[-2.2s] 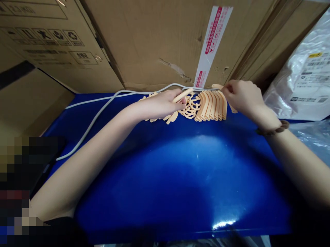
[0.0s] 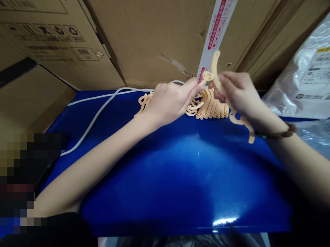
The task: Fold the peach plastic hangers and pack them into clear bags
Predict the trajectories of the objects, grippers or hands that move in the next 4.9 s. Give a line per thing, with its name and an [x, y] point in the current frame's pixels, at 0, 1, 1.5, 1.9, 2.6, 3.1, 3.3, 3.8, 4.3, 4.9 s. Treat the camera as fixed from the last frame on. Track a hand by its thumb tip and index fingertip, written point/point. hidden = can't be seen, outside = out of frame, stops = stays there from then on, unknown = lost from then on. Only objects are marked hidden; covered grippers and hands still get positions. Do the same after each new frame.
peach plastic folding hanger: [224, 96] [196, 79] [202, 87] [208, 84] hidden hidden hidden hidden hidden hidden
left hand: [199, 83]/[193, 92] [196, 79]/[200, 88] [200, 82]/[204, 95] [207, 87]/[204, 96] [161, 94]/[156, 94] [171, 92]/[171, 91] [183, 103]/[184, 99] [192, 134]/[192, 125] [187, 143]/[187, 126] [183, 140]/[186, 127]
right hand: [216, 77]/[213, 88] [217, 79]/[219, 78] [207, 89]/[204, 94] [202, 82]/[206, 89] [228, 99]/[225, 98] [227, 104]/[222, 103] [227, 105]/[222, 104] [202, 125]/[197, 120] [192, 137]/[187, 125] [192, 137]/[187, 125]

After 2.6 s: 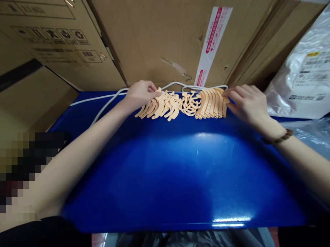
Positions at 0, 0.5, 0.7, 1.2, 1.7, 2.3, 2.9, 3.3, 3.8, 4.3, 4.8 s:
left hand: [161, 94]/[156, 95] [171, 92]/[171, 91] [182, 102]/[183, 99] [191, 132]/[191, 124] [186, 142]/[186, 125] [183, 139]/[186, 126] unknown
right hand: [226, 99]/[222, 99] [224, 105]/[219, 104] [225, 106]/[220, 104] [201, 124]/[196, 119] [191, 136]/[187, 125] [191, 136]/[186, 124] [191, 136]/[186, 125] [191, 136]/[186, 125] [191, 136]/[186, 125] [191, 136]/[186, 125] [193, 109]/[194, 105]

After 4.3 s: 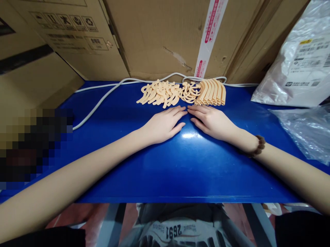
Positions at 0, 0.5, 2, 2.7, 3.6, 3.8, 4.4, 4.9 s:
peach plastic hanger hook: hidden [196, 96] [190, 115] [185, 119] stops
left hand: [183, 124]/[185, 112] [184, 123]/[186, 113] [183, 117]/[185, 117] [188, 116]/[180, 125] [185, 114]/[181, 123] stops
right hand: [191, 120]/[186, 112] [193, 93]/[193, 92] [192, 124]/[196, 124] [193, 129]/[191, 124] [208, 105]/[209, 89] [220, 98]/[220, 83] [227, 99]/[219, 92] [228, 100]/[224, 98]

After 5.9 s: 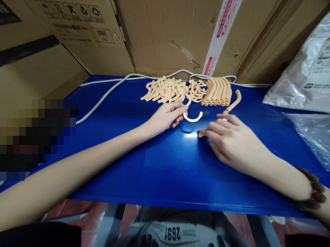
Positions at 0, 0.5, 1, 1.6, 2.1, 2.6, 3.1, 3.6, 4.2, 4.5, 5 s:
peach plastic hanger hook: [187, 113] [187, 115] [186, 134] [219, 102] [214, 105] [212, 107] [215, 110] [224, 109] [220, 113] [220, 111] [219, 110]
peach plastic hanger arm: [202, 134] [191, 128] [191, 129] [198, 122] [194, 122] [193, 119] [189, 125] [191, 127] [190, 130] [190, 128] [191, 127]
left hand: [188, 108]/[184, 117] [188, 108]/[183, 117] [198, 119]/[185, 130] [197, 126]/[204, 115] [198, 131]/[193, 127] [195, 130]/[198, 120] [196, 130]/[202, 125] [191, 128]/[202, 120] [193, 132]/[184, 136] [193, 130]/[185, 134] [194, 128]/[188, 131]
right hand: [209, 136]/[204, 136] [199, 151]/[183, 149] [207, 125]/[200, 113] [216, 110]/[220, 113] [204, 119]/[212, 122] [204, 119]/[211, 122] [205, 121]/[210, 124] [212, 113]/[217, 108] [210, 120]/[214, 113] [211, 117]/[212, 108] [211, 117]/[208, 103]

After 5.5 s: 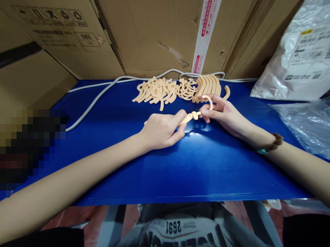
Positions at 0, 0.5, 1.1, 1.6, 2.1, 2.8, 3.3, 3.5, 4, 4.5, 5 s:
peach plastic hanger hook: [208, 105] [208, 105] [209, 107] [210, 107] [212, 109] [214, 110] [214, 112] [214, 111] [214, 108] [183, 91] [183, 97]
peach plastic hanger arm: [183, 121] [180, 120] [171, 116] [170, 114] [170, 115] [171, 115] [172, 116] [171, 116] [170, 114] [166, 128] [166, 130]
peach plastic hanger arm: [227, 94] [227, 94] [227, 94] [227, 94] [227, 94] [227, 94] [227, 94] [227, 94] [227, 94] [225, 98] [235, 107]
left hand: [184, 124]/[182, 122] [187, 122]/[190, 119] [187, 123]/[189, 116] [186, 122]/[189, 116] [187, 122]/[187, 117] [187, 123]/[188, 118] [186, 123]/[188, 118] [185, 123]/[187, 118] [185, 121]/[191, 113] [184, 113]/[184, 113] [182, 117]/[184, 113]
right hand: [201, 112]/[198, 99] [201, 113]/[195, 99] [201, 115]/[197, 104] [201, 116]/[197, 103] [200, 117]/[202, 107] [201, 119]/[204, 109] [203, 119]/[205, 112] [203, 120]/[205, 112] [202, 111]/[204, 106] [228, 93]/[226, 91] [225, 97]/[231, 99]

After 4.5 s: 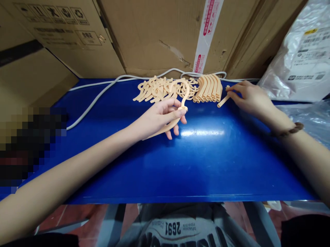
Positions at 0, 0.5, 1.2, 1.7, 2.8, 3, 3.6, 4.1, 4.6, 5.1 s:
peach plastic hanger hook: [185, 91] [184, 97] [185, 99] [186, 100] [187, 102] [186, 102] [185, 102] [187, 103] stops
peach plastic hanger arm: [226, 98] [237, 107] [238, 111] [211, 122] [204, 124] [201, 120] [200, 124] stops
right hand: [230, 93]/[228, 91] [226, 97]/[232, 99] [228, 105]/[232, 107] [208, 121]/[206, 120] [199, 124]/[198, 125] [198, 119]/[197, 122] [193, 126]/[199, 127] [192, 130]/[195, 128] stops

